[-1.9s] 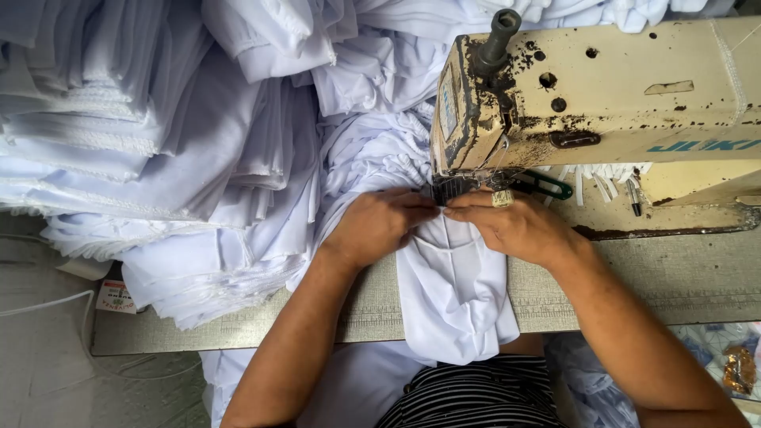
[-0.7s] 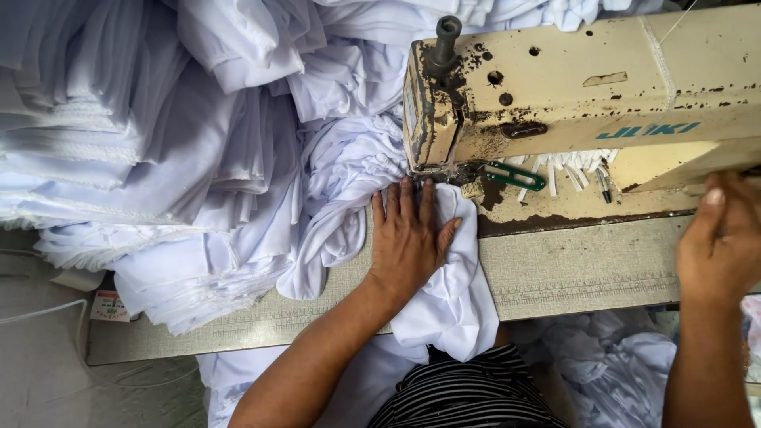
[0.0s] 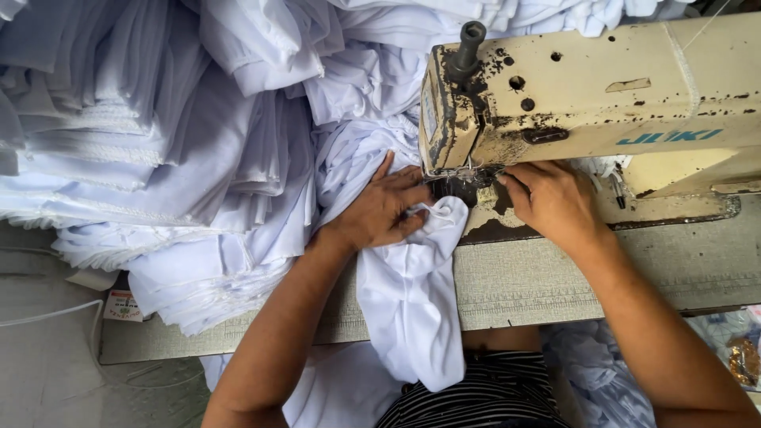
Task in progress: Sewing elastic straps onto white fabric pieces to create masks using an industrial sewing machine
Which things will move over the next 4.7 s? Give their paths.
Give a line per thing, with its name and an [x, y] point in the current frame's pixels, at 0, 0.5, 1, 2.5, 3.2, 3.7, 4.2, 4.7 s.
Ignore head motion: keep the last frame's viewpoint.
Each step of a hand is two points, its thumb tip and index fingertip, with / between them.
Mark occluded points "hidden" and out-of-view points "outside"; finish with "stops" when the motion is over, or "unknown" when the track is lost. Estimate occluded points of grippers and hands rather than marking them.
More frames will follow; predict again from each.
white fabric mask piece: [413, 291] [406, 283] [420, 314] [374, 296] [397, 274] [395, 283] [397, 276] [371, 295]
green thread snips: [502, 176] [459, 191] [507, 195] [533, 190] stops
left hand: [424, 217]/[436, 199] [436, 210]/[452, 207] [427, 281]/[426, 241] [460, 347]/[403, 353] [406, 231]/[418, 211] [411, 294]/[410, 264] [434, 275]/[435, 274] [465, 330]/[419, 334]
right hand: [503, 180]/[506, 172] [461, 202]/[475, 197] [491, 211]/[503, 170] [459, 338]/[447, 321] [448, 260]/[435, 257] [428, 283]/[417, 251] [466, 321]/[458, 323] [463, 337]/[462, 333]

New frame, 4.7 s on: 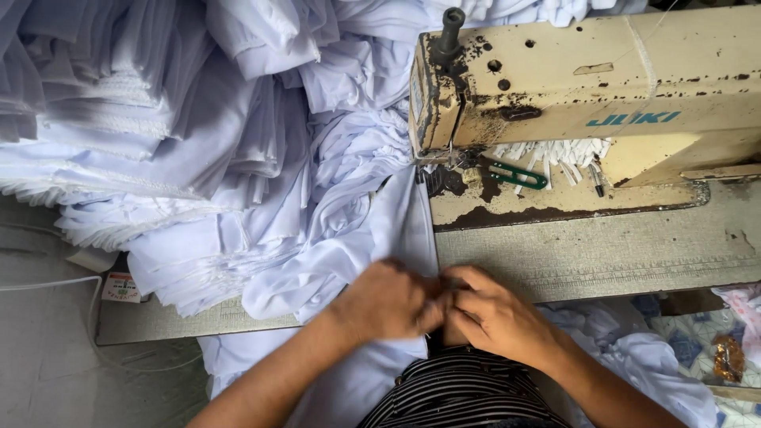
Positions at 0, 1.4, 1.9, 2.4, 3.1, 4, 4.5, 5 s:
white fabric mask piece: [363, 250] [409, 274] [409, 274] [405, 260] [405, 236] [371, 255] [355, 240] [382, 205]
bunch of sewn white fabric pieces: [360, 149] [372, 153] [502, 350] [603, 359] [658, 364] stops
left hand: [453, 303]/[410, 311] [385, 198]/[357, 155] outside/[472, 375] [397, 284]/[395, 255] [430, 282]/[418, 275] [435, 331]/[454, 299] [414, 258]/[430, 236] [395, 211]/[407, 197]
right hand: [452, 313]/[450, 310] [457, 303]/[443, 278] [494, 397]/[489, 366] unknown

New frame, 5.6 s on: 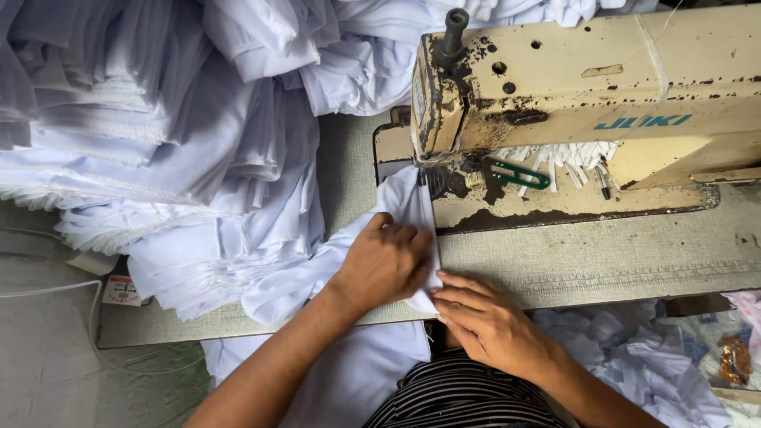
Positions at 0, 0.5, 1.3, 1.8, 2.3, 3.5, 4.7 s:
white fabric mask piece: [363, 244] [393, 201] [364, 221] [378, 180] [345, 203] stops
white fabric mask piece: hidden hidden hidden hidden [398, 344] outside [435, 395]
left hand: [437, 267]/[423, 254] [383, 228]/[405, 201] [419, 228]/[424, 219] [378, 228]/[384, 214] [415, 357]/[393, 346] outside outside/[527, 420]
right hand: [443, 318]/[431, 306] [434, 243]/[423, 240] [439, 272]/[426, 266] [403, 274]/[397, 229] [409, 357]/[403, 321] [351, 411]/[344, 419] [495, 412]/[476, 401]

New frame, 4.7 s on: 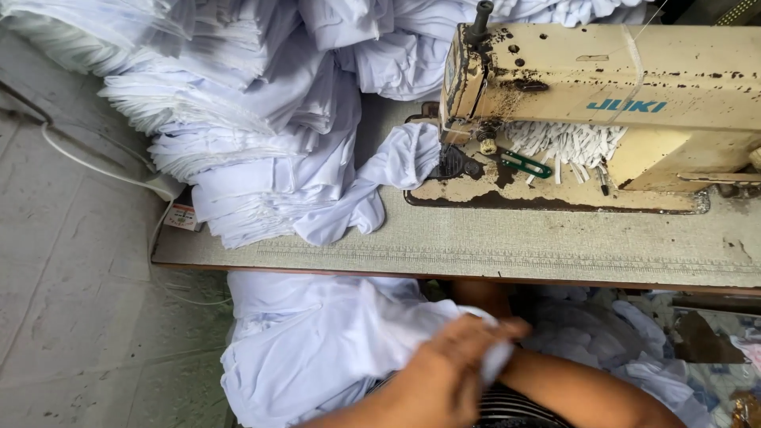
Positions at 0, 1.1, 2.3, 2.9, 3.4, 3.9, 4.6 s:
white fabric mask piece: [434, 327] [449, 235] [457, 215] [448, 203] stops
white elastic strap: hidden hidden hidden [511, 194] [431, 229] [440, 245] [438, 228]
left hand: [480, 375]/[510, 330] [425, 174]/[428, 172] [450, 234]/[450, 224] [496, 241]/[497, 211] [342, 238]/[345, 231] [370, 215]/[374, 213] [438, 226]/[443, 213]
right hand: [485, 365]/[468, 356] [464, 173]/[477, 178] [566, 143]/[580, 146] [504, 257]/[494, 248] [535, 236]/[531, 221] [518, 219]/[510, 212] [446, 225]/[441, 223]

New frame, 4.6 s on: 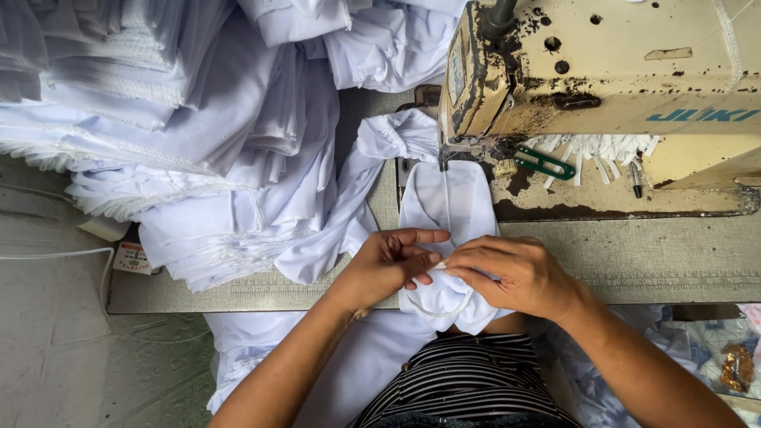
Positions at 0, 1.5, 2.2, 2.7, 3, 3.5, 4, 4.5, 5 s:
white fabric mask piece: [449, 232] [449, 249] [457, 257] [461, 267] [436, 259] [406, 254] [406, 260] [403, 228] [391, 231]
green thread snips: [543, 163] [543, 163] [543, 163] [543, 163] [522, 163] [478, 167] [516, 168] [543, 177] [543, 177]
white elastic strap: [441, 264] [439, 171] hidden hidden hidden [433, 176] hidden hidden hidden
left hand: [441, 261]/[446, 238] [422, 178]/[431, 176] [457, 197]/[455, 160] [480, 204]/[458, 157] [458, 196]/[454, 173] [439, 190]/[455, 177] [434, 236]/[441, 194] [333, 289]/[356, 260] [456, 265]/[444, 258]
right hand: [452, 264]/[445, 263] [468, 176]/[448, 176] [586, 178]/[597, 170] [742, 173]/[724, 178] [520, 169]/[519, 150] [487, 179]/[505, 181] [500, 182]/[517, 167] [466, 255]/[458, 249] [466, 302]/[465, 307]

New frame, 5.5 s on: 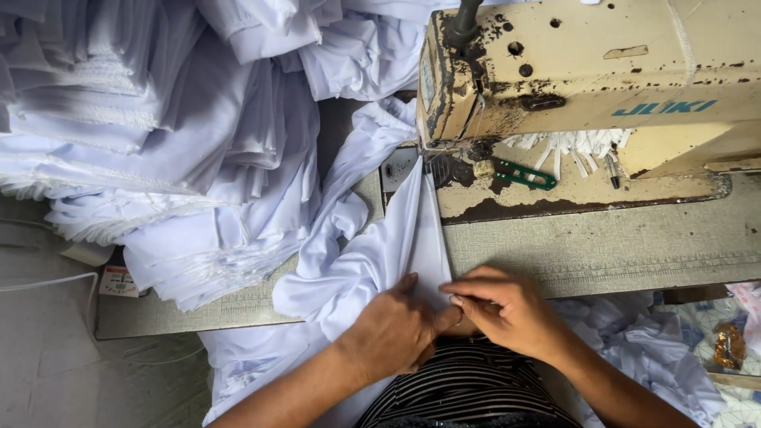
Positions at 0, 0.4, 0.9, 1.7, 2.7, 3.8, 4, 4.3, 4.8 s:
white fabric mask piece: [378, 256] [363, 246] [370, 224] [379, 242] [362, 228] [376, 223] [381, 242] [374, 238] [367, 217]
left hand: [436, 338]/[451, 307] [421, 249]/[441, 226] [396, 194]/[406, 178] [425, 214]/[416, 207] [423, 235]/[434, 220] [443, 279]/[429, 271] [438, 331]/[450, 308] [448, 308]/[432, 291] [423, 227]/[426, 217]
right hand: [455, 305]/[443, 289] [441, 310]/[430, 300] [436, 225]/[423, 220] [439, 296]/[437, 285] [444, 270]/[432, 265] [453, 287]/[451, 296] [457, 287]/[455, 238] [452, 309]/[440, 302] [442, 267]/[424, 262]

